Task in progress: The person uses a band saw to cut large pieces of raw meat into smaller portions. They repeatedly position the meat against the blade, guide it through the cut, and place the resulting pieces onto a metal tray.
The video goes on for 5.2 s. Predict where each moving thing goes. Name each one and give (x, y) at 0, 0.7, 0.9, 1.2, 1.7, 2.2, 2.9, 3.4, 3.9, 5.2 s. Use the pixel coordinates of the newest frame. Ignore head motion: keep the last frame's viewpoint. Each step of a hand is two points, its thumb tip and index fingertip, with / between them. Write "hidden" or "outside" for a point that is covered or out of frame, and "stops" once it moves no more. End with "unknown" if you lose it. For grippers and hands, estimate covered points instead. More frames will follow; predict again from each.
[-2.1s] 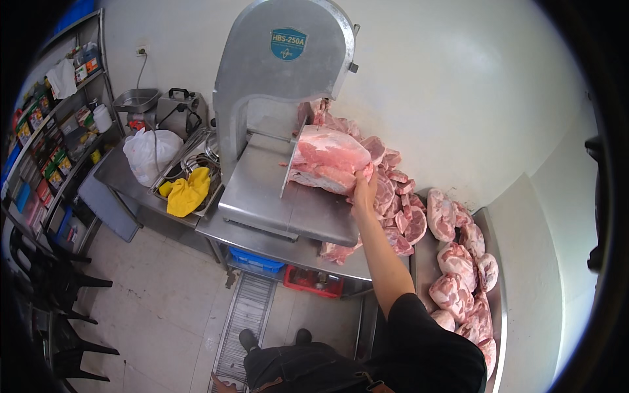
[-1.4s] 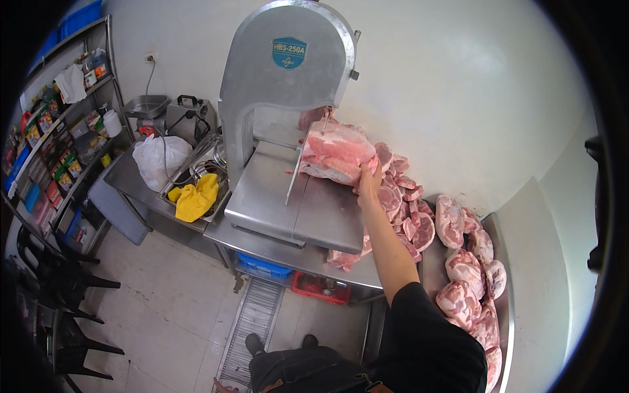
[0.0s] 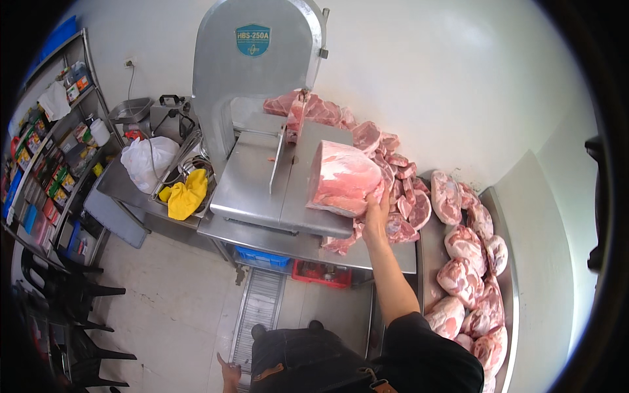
large raw pork leg: (345, 179) (322, 188) (319, 186) (313, 183) (316, 177) (315, 165) (315, 150) (314, 145) (315, 133) (350, 164)
left hand: (239, 367)/(214, 352) (222, 366)/(199, 351) (230, 369)/(205, 354) (229, 366)/(204, 351) (236, 365)/(211, 351) (229, 354)/(210, 344) (223, 354)/(209, 343) (222, 357)/(207, 346) (224, 361)/(206, 349) (302, 292)/(288, 266)
right hand: (369, 195)/(384, 179) (348, 204)/(361, 187) (343, 205)/(357, 184) (336, 201)/(353, 180) (338, 194)/(357, 172) (336, 175)/(357, 161) (335, 160)/(353, 151) (333, 152)/(351, 145) (334, 140)/(354, 133) (364, 173)/(375, 162)

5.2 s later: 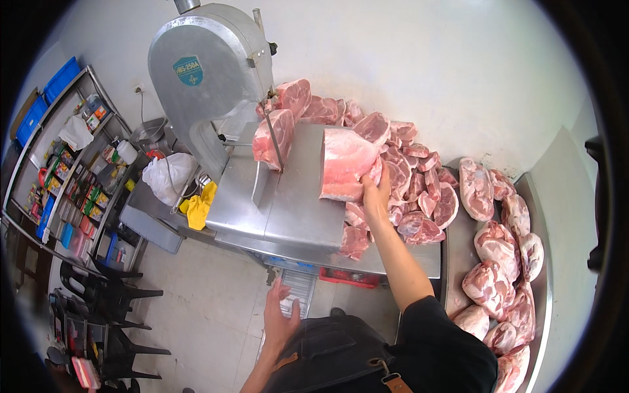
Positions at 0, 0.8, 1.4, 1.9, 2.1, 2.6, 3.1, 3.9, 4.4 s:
large raw pork leg: (349, 165) (319, 217) (302, 234) (296, 241) (296, 248) (299, 245) (291, 248) (283, 254) (290, 243)
thick pork slice: (293, 98) (293, 98) (292, 99) (374, 106) (401, 109) (411, 119) (411, 119) (411, 119) hidden
oblong pork slice: (267, 107) (267, 107) (267, 107) (267, 107) (267, 107) (267, 107) (288, 108) (308, 116) (316, 113)
left hand: (296, 302)/(279, 277) (325, 262)/(290, 227) (309, 268)/(268, 264) (301, 278)/(265, 274) (307, 285)/(269, 283) (310, 278)/(272, 281) (298, 286)/(268, 280) (278, 296)/(269, 286) (295, 280)/(263, 278)
right hand: (363, 174)/(381, 159) (336, 239)/(355, 202) (298, 97)/(277, 79) (388, 113)/(375, 102) (409, 112)/(400, 102) (289, 115)/(282, 89) (315, 126)/(299, 98) (297, 125)/(290, 121) (354, 106)/(340, 97)

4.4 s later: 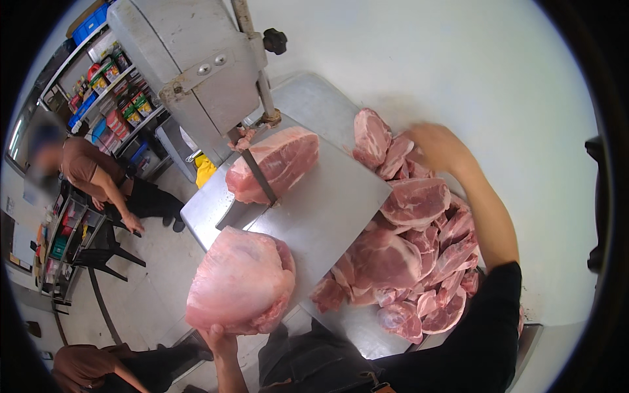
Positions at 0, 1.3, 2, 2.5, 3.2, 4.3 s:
large raw pork leg: (242, 281) (238, 274) (222, 273) (248, 277) (241, 257) (251, 287)
large round pork slice: (273, 165) (431, 175) (411, 205) stops
left hand: (214, 326)/(203, 295) (204, 312)/(207, 292) (185, 297)/(201, 298) (228, 317)/(217, 275) (204, 278)/(211, 241) (221, 318)/(218, 278)
right hand: (413, 156)/(403, 134) (455, 166)/(451, 161) (458, 291)/(474, 288) (256, 320)/(289, 292) (256, 299)/(291, 283) (273, 317)/(313, 298)

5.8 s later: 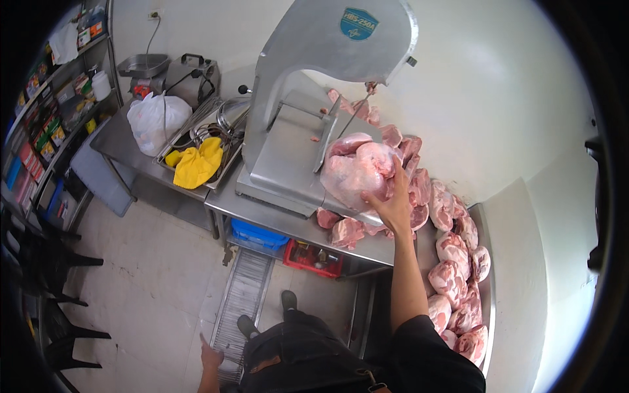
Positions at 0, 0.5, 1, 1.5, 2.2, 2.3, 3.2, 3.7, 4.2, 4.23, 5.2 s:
large raw pork leg: (359, 171) (359, 172) (358, 171) (357, 167) (358, 164) (359, 164) (358, 158) (359, 158) (356, 162) (360, 166) (361, 174)
left hand: (224, 352)/(199, 332) (229, 351)/(205, 335) (225, 351)/(201, 337) (224, 349)/(202, 333) (220, 342)/(200, 325) (221, 342)/(201, 324) (221, 339)/(223, 338) (222, 340)/(226, 341) (233, 334)/(221, 312) (239, 330)/(227, 306) (374, 212)/(365, 185)
right hand: (363, 195)/(396, 156) (362, 195)/(395, 157) (358, 192)/(393, 157) (362, 188)/(393, 152) (361, 183)/(391, 151) (361, 182)/(392, 150) (361, 176)/(392, 146) (361, 174)/(392, 144) (364, 188)/(393, 155) (366, 189)/(393, 156) (383, 192)/(392, 154)

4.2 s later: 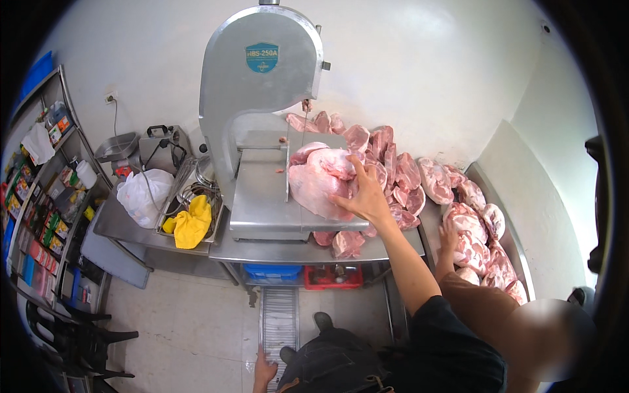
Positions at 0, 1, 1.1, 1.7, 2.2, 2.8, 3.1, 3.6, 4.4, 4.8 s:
large raw pork leg: (323, 180) (326, 187) (321, 184) (320, 180) (320, 175) (320, 171) (320, 166) (318, 165) (317, 152) (315, 141)
left hand: (274, 364)/(257, 344) (351, 219)/(331, 197) (346, 216)/(326, 193) (345, 210)/(334, 189) (346, 200)/(335, 182) (344, 195)/(332, 176) (343, 189)/(331, 171) (343, 297)/(343, 276) (276, 382)/(263, 375) (276, 381)/(256, 373)
right hand: (336, 199)/(352, 158) (353, 196)/(349, 157) (349, 192)/(345, 154) (345, 190)/(343, 152) (344, 182)/(342, 147) (341, 177)/(341, 142) (341, 172)/(340, 138) (336, 165)/(335, 133) (333, 151)/(333, 122) (330, 138)/(329, 112)

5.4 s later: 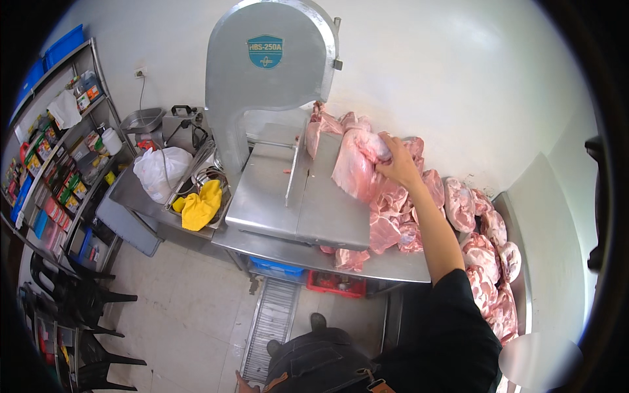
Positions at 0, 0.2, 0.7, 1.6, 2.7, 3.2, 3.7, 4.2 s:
large raw pork leg: (361, 163) (355, 191) (319, 202) (331, 197) (333, 171) (332, 157) (330, 147) (332, 137)
left hand: (258, 378)/(235, 363) (258, 378)/(235, 360) (253, 375)/(232, 357) (250, 381)/(228, 366) (244, 370)/(221, 352) (245, 372)/(222, 356) (248, 376)/(223, 361) (252, 367)/(239, 361)
right hand: (380, 166)/(381, 134) (374, 194)/(376, 159) (344, 207)/(346, 168) (355, 210)/(366, 196) (354, 179)/(359, 171) (352, 165)/(357, 159) (349, 153)/(354, 148) (344, 137)/(360, 122)

